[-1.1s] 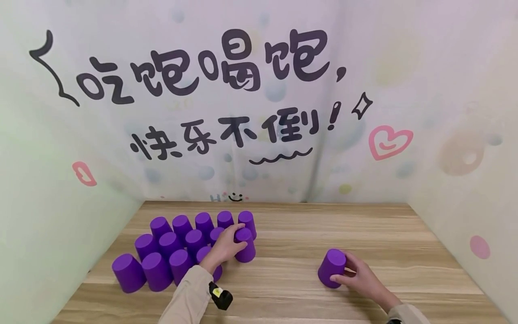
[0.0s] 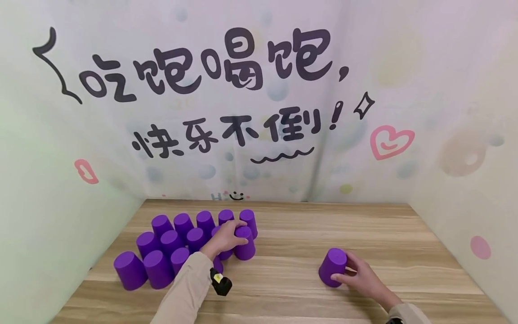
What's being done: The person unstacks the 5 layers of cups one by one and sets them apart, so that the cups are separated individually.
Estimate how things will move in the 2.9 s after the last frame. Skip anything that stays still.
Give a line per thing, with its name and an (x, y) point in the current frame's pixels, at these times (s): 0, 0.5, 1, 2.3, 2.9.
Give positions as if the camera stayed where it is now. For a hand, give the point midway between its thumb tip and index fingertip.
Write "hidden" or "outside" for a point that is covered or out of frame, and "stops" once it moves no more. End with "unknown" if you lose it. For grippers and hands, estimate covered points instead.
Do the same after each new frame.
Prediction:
purple plastic cup: (333, 267) (323, 264) (276, 255) (237, 266) (235, 265)
right hand: (332, 264) (322, 260) (273, 252) (235, 263) (233, 262)

